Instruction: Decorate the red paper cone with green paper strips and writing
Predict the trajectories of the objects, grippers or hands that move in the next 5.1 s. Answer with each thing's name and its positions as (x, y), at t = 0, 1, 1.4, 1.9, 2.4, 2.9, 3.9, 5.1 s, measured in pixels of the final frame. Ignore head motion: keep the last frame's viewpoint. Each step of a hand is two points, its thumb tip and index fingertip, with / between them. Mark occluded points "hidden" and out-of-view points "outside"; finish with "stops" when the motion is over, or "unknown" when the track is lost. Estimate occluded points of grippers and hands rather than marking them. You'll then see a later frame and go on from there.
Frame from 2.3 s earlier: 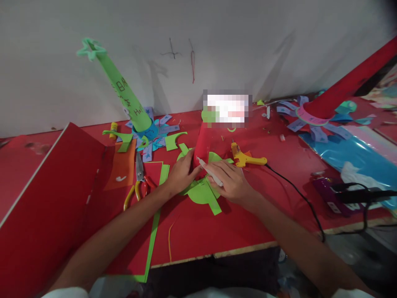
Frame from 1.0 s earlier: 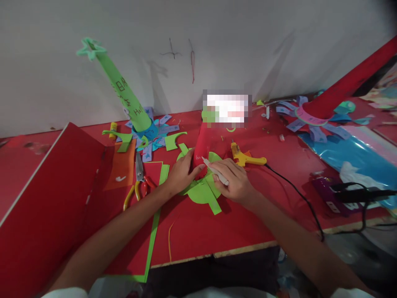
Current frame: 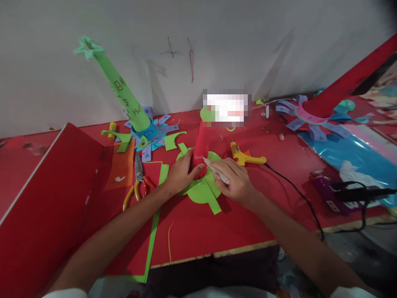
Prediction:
white pen: (216, 171) (229, 159) (223, 154) (235, 151) (227, 174) (220, 171) (225, 169) (224, 170)
left hand: (203, 164)/(198, 149) (201, 163)/(196, 150) (208, 169)/(199, 149) stops
right hand: (217, 175)/(205, 164) (224, 170)/(219, 156) (215, 164)/(213, 151) (231, 159)/(225, 148) (225, 181)/(220, 165) (218, 179)/(214, 163) stops

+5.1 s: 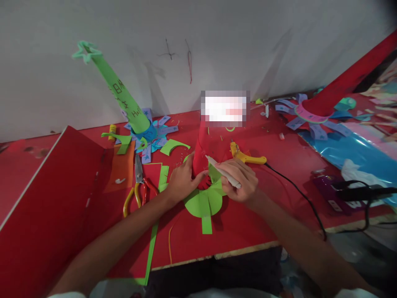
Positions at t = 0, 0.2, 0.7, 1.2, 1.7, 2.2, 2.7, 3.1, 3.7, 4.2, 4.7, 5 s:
white pen: (223, 171) (221, 173) (219, 178) (221, 176) (223, 175) (224, 174) (221, 177) (223, 176) (223, 176) (221, 187) (212, 182) (212, 178)
left hand: (208, 170)/(196, 154) (207, 170)/(196, 154) (206, 170)/(197, 155) (207, 170)/(196, 155) (207, 170)/(196, 154) (207, 170)/(198, 155) (208, 171)/(197, 154) (208, 170)/(197, 154) (208, 171)/(197, 156) (203, 177)/(201, 156) (199, 174)/(197, 152) (202, 173)/(196, 152)
right hand: (221, 179)/(215, 165) (220, 179)/(214, 166) (218, 183)/(209, 172) (220, 181)/(212, 169) (220, 180)/(213, 167) (220, 179)/(214, 168) (219, 181)/(212, 170) (220, 180)/(213, 169) (220, 179)/(213, 171) (218, 191)/(210, 181) (211, 185)/(199, 174) (212, 181)/(200, 172)

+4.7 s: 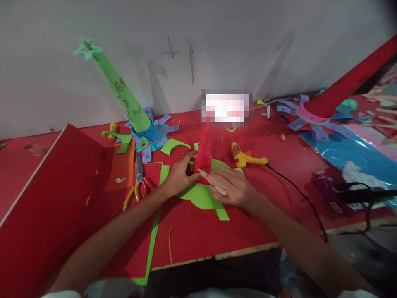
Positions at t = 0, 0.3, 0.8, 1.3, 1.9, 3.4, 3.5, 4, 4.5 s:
right hand: (212, 185)/(200, 174) (213, 182)/(201, 173) (215, 182)/(202, 174) (216, 181)/(205, 173) (217, 179)/(207, 172) (215, 184)/(203, 174) stops

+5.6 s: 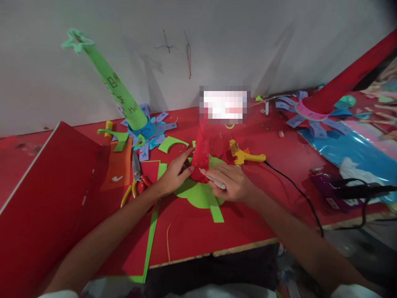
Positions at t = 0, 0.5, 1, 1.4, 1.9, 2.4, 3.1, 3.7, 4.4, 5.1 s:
white pen: (213, 179) (213, 179) (214, 180) (211, 179) (216, 177) (211, 179) (212, 179) (217, 179) (231, 165) (220, 152)
right hand: (212, 180)/(203, 176) (212, 182)/(201, 175) (212, 181)/(203, 176) (212, 181)/(200, 175) (215, 178)/(206, 173) (211, 180)/(200, 173) (212, 180)/(202, 176) (215, 179)/(205, 175) (227, 176)/(219, 165) (211, 163)/(213, 163)

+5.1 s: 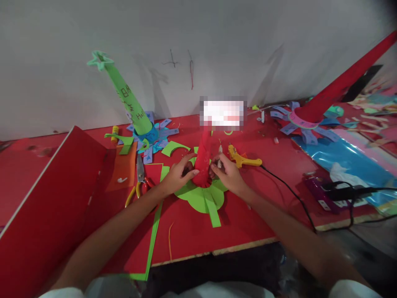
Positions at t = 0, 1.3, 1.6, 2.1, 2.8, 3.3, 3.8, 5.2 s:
red paper cone with green base: (203, 168) (201, 171) (201, 172) (203, 175) (204, 175) (201, 168) (193, 158) (194, 159)
white pen: (220, 156) (226, 155) (225, 156) (230, 153) (231, 152) (234, 151) (239, 149) (214, 157)
left hand: (198, 171)/(197, 156) (197, 171)/(201, 160) (201, 177)/(202, 159) (204, 184)/(204, 160) (204, 192)/(207, 162) (206, 180)/(204, 156) (193, 158)/(186, 143) (200, 169)/(195, 150)
right hand: (211, 166)/(213, 166) (210, 171)/(212, 170) (210, 173)/(210, 170) (215, 171)/(212, 165) (216, 169)/(213, 162) (219, 166)/(216, 160) (223, 163)/(219, 158) (208, 174)/(203, 169)

